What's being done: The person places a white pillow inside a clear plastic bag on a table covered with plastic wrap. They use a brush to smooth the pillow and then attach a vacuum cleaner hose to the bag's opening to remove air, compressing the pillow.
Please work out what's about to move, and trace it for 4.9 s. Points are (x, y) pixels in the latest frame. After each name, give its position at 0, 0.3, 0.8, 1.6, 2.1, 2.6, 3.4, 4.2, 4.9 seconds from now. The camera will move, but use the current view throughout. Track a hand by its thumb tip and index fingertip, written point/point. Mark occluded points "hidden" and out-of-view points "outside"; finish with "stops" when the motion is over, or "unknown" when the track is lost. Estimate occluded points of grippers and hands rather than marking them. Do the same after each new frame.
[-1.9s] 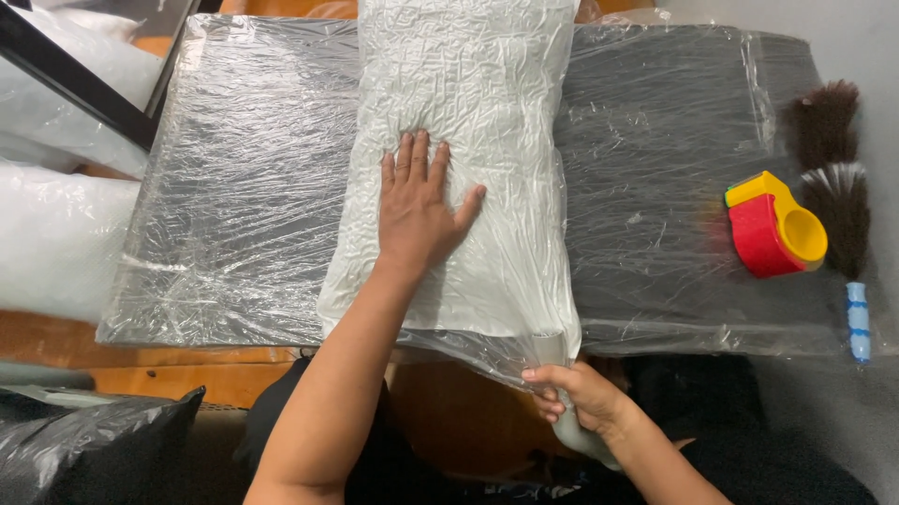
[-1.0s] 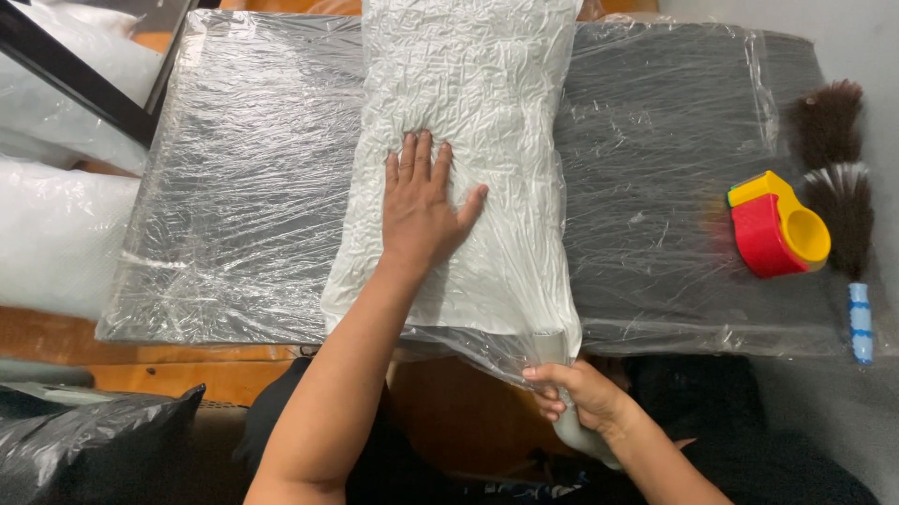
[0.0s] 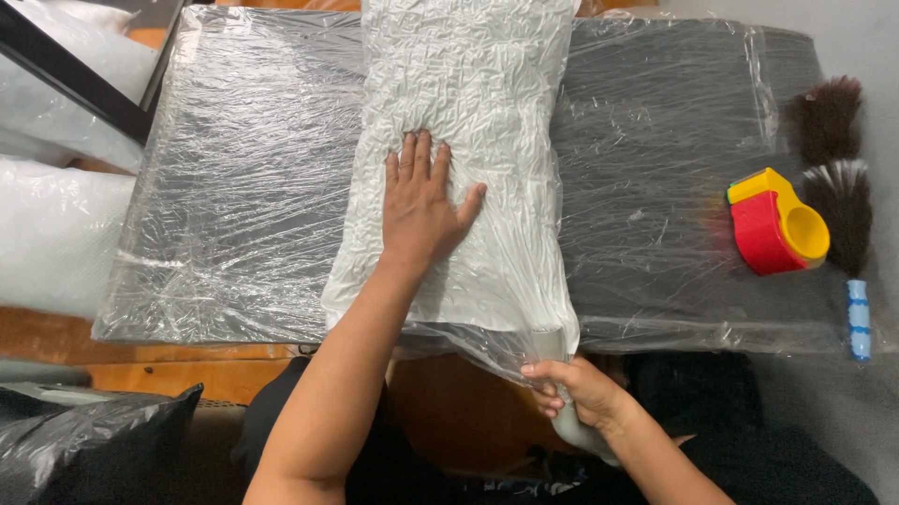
white pillow in clear plastic bag: (458, 160) (459, 160) (459, 161) (458, 161) (457, 163) (462, 167) (465, 170) stops
vacuum hose with gray nozzle: (560, 400) (561, 400) (561, 400) (560, 399) (558, 399) (560, 396) (559, 416) stops
left hand: (482, 187)/(440, 145) (482, 186)/(441, 145) (483, 187)/(442, 146) (482, 188)/(442, 148) (482, 189)/(442, 148) (429, 158)/(361, 155) (516, 158)/(486, 96) (525, 154)/(494, 111) (523, 154)/(491, 106)
right hand: (530, 372)/(538, 379) (530, 371)/(533, 379) (530, 371)/(535, 378) (529, 371)/(534, 376) (528, 371)/(531, 377) (528, 370)/(533, 376) (527, 387)/(539, 396) (526, 391)/(535, 402) (523, 392)/(535, 404)

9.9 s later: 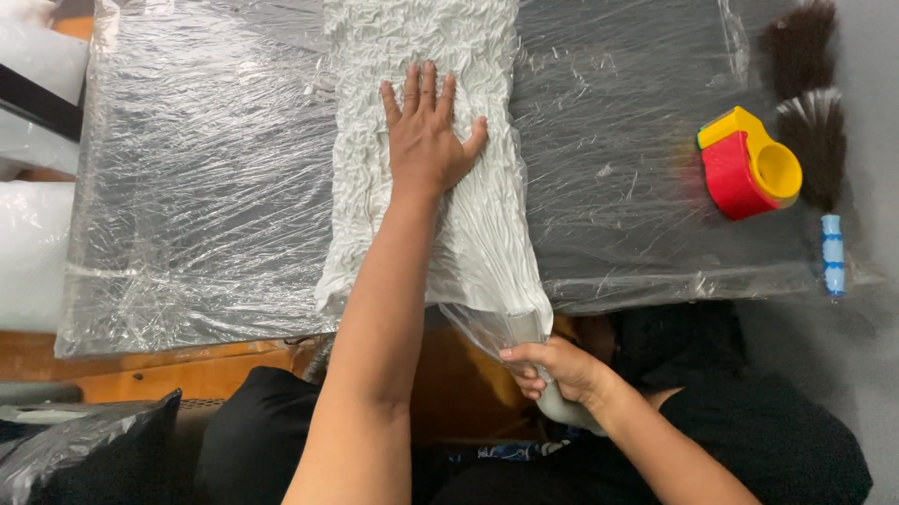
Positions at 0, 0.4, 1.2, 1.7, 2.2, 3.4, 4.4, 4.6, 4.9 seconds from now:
white pillow in clear plastic bag: (428, 146) (427, 146) (428, 150) (426, 150) (436, 149) (432, 156) (435, 151) (437, 159) (437, 162)
vacuum hose with gray nozzle: (544, 379) (544, 377) (545, 377) (546, 371) (553, 376) (555, 374) stops
left hand: (483, 119)/(445, 75) (482, 118)/(445, 73) (494, 37)/outside (504, 36)/(446, 24) (429, 16)/(395, 5) (408, 224)/(352, 235) (402, 218)/(355, 232) stops
right hand: (508, 355)/(510, 364) (509, 353)/(514, 363) (509, 355)/(514, 361) (511, 351)/(514, 358) (518, 359)/(522, 363) (512, 348)/(538, 361) stops

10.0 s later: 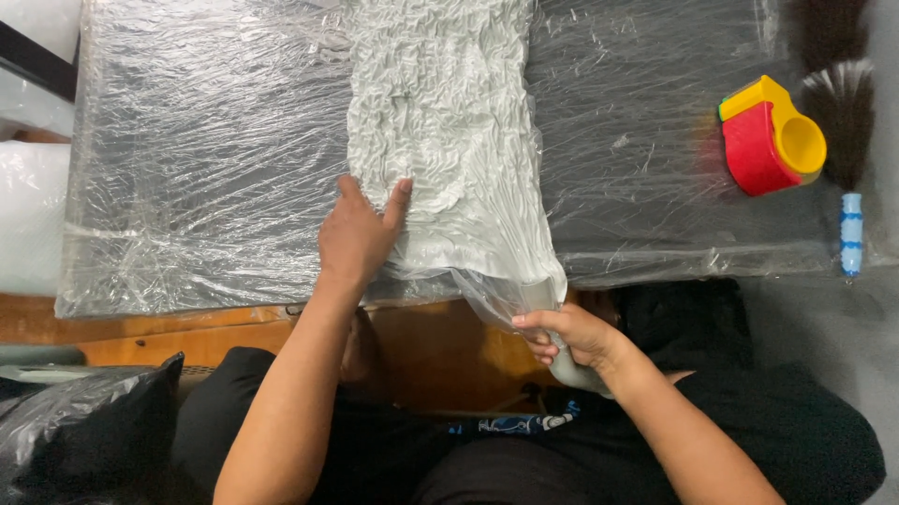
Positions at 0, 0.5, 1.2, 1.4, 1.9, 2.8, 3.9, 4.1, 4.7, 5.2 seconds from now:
vacuum hose with gray nozzle: (558, 342) (557, 343) (547, 357) (541, 365) (536, 366) (537, 361) (536, 361) (540, 361) (539, 365) (533, 374)
right hand: (515, 320)/(543, 333) (514, 319)/(540, 333) (506, 325)/(517, 332) (502, 328)/(512, 339) (502, 328)/(490, 326) (528, 318)/(487, 315) (513, 272)/(524, 305) (520, 265)/(529, 298) (517, 267)/(525, 287) (540, 245)/(558, 270)

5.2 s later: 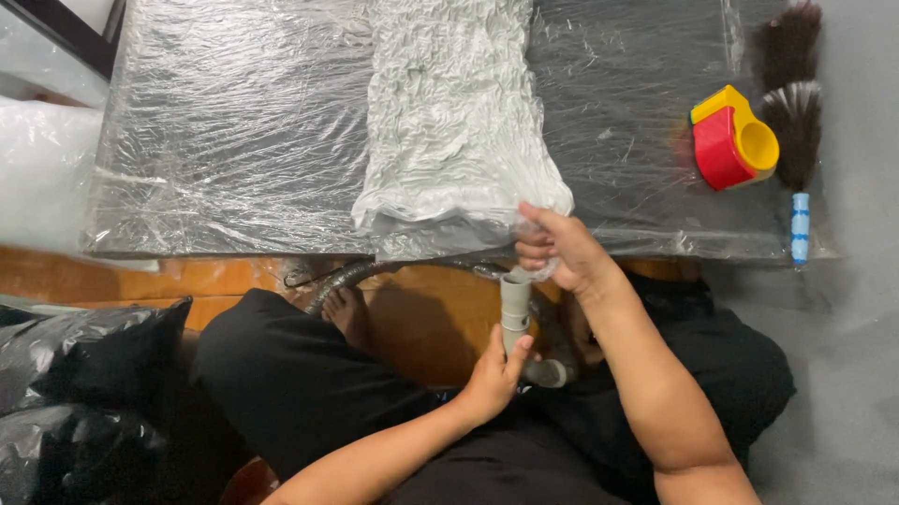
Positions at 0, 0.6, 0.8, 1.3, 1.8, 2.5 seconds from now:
white pillow in clear plastic bag: (454, 95) (459, 103) (458, 95) (453, 96) (450, 103) (446, 115)
vacuum hose with gray nozzle: (515, 334) (515, 285) (508, 265) (516, 264) (493, 260) (410, 313)
left hand: (525, 339)/(522, 335) (479, 260)/(494, 273) (486, 245)/(501, 250) (527, 240)/(539, 240) (534, 248)/(536, 248) (382, 353)/(398, 332)
right hand: (526, 206)/(541, 227) (530, 232)/(546, 198) (544, 232)/(577, 190) (547, 237)/(577, 194) (542, 235)/(574, 191) (550, 233)/(565, 183)

